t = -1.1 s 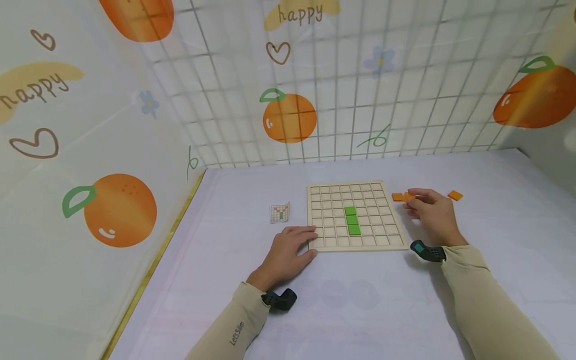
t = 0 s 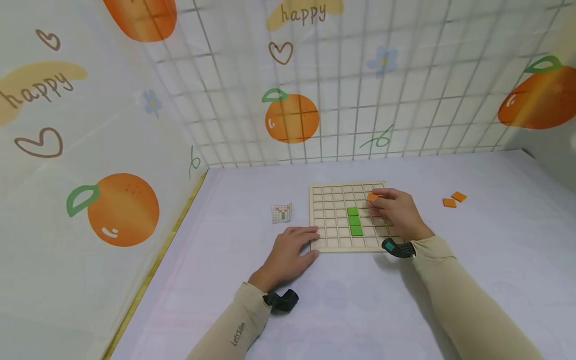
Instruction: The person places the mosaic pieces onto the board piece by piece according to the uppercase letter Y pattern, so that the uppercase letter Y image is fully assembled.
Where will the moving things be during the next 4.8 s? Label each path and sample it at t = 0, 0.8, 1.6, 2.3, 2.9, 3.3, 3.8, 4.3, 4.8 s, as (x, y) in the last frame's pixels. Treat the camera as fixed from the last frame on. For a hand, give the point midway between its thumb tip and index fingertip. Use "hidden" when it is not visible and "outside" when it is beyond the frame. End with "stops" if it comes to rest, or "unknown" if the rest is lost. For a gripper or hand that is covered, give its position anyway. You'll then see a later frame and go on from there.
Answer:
orange square mosaic tile: (372, 197) (363, 198) (363, 197) (365, 199) (364, 203) stops

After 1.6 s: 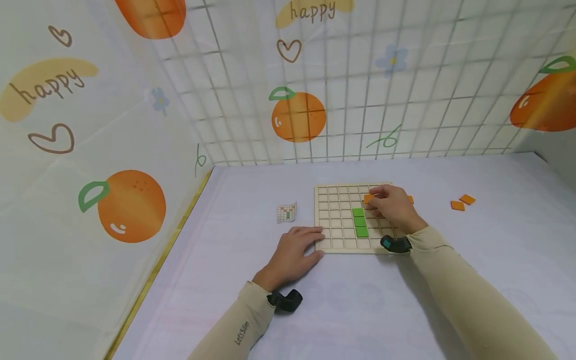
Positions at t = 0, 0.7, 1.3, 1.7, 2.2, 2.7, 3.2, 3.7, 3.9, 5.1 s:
right hand: (367, 197) (370, 198) (370, 201) (370, 203) (368, 201) (369, 199) (368, 203) (369, 203) (368, 203) (408, 190)

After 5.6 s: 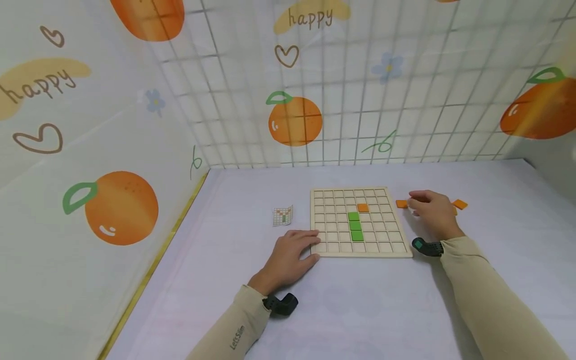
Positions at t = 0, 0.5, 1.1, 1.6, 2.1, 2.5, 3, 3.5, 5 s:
orange square mosaic tile: (401, 204) (401, 203) (401, 204) (404, 205) (407, 200) (417, 192) (427, 190) (422, 188) (385, 197)
right hand: (406, 197) (399, 203) (399, 204) (401, 204) (406, 199) (416, 192) (426, 187) (420, 186) (384, 194)

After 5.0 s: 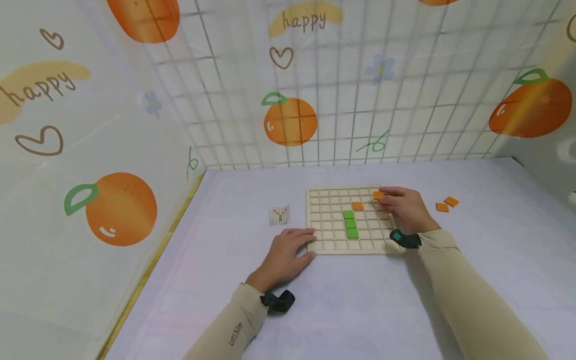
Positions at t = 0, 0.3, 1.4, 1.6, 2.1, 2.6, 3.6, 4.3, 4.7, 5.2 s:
orange square mosaic tile: (379, 195) (376, 196) (367, 196) stops
right hand: (378, 192) (376, 196) (366, 193) (365, 194) (366, 194) (367, 194) (371, 193) (420, 192) (442, 198) (451, 202)

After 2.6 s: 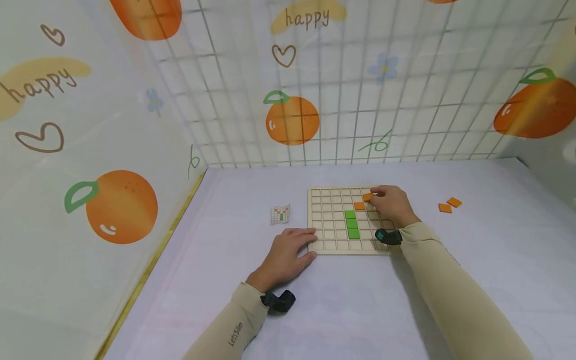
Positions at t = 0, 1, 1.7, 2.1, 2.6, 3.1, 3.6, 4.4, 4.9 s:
right hand: (369, 194) (373, 193) (422, 192) (445, 198) (455, 203) (449, 207) (444, 209) (442, 211) (448, 204)

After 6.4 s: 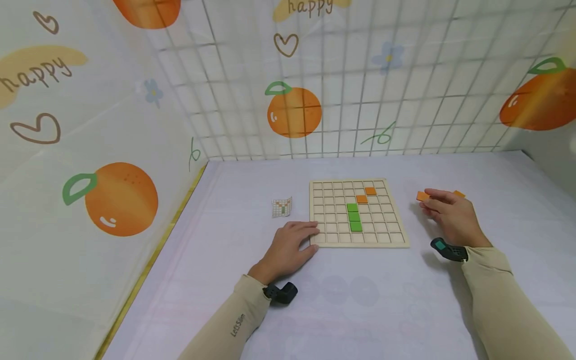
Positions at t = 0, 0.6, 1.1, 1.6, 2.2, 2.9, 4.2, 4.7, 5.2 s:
orange square mosaic tile: (423, 196) (412, 198) (407, 198) (387, 200) (368, 192) (354, 188) (343, 194) stops
right hand: (422, 194) (412, 197) (407, 196) (387, 198) (367, 191) (353, 186) (341, 193) stops

